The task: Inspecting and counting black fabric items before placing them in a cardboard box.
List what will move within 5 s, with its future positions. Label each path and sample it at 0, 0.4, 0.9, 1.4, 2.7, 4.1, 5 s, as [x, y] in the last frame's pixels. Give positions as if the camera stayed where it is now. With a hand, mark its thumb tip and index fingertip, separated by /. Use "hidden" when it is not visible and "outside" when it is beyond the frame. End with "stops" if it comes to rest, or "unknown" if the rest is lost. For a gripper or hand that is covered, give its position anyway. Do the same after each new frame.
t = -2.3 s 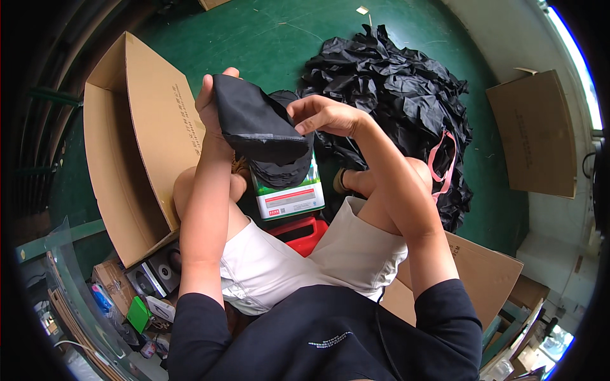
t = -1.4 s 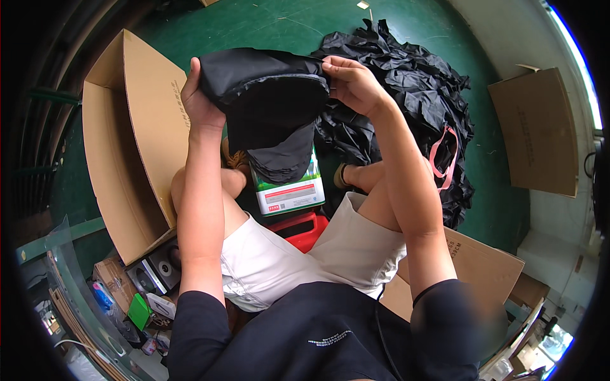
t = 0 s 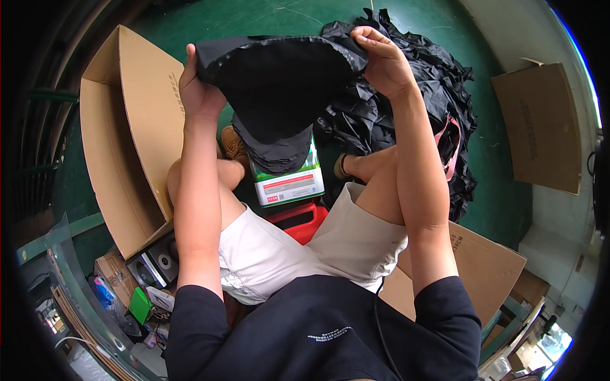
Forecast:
black fabric piece: [276, 81] [276, 76] [283, 61] [279, 68] [274, 107] [272, 118] hidden
stack of black fabric pieces: [276, 154] [276, 154] [276, 154] [276, 154] [276, 154] [276, 154] [270, 109]
left hand: [185, 50]/[210, 40] [195, 52]/[214, 41] [205, 51]/[227, 39] [242, 55]/[251, 51] [249, 113]/[254, 124] [256, 135]/[245, 143] [269, 135]/[253, 141]
right hand: [362, 36]/[356, 30] [358, 34]/[323, 30] [331, 42]/[333, 12] [320, 42]/[320, 22] [296, 110]/[311, 104] [300, 137]/[313, 129] [294, 120]/[299, 116]

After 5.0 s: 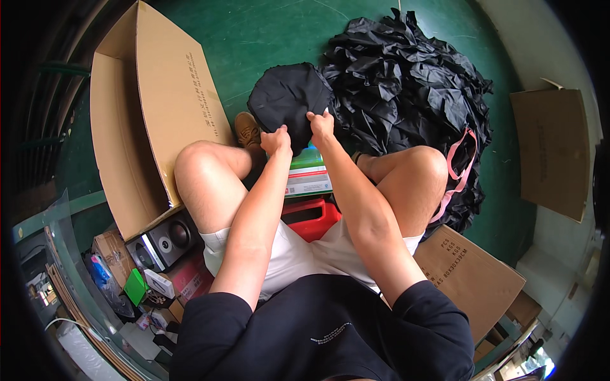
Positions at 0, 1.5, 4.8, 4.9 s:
stack of black fabric pieces: [290, 103] [204, 251] hidden hidden
left hand: [281, 127]/[265, 132] [246, 230]/[250, 177] [113, 82]/[113, 87] [110, 73]/[111, 78]
right hand: [308, 114]/[313, 110] [371, 146]/[342, 125] [377, 96]/[370, 96] [382, 93]/[375, 94]

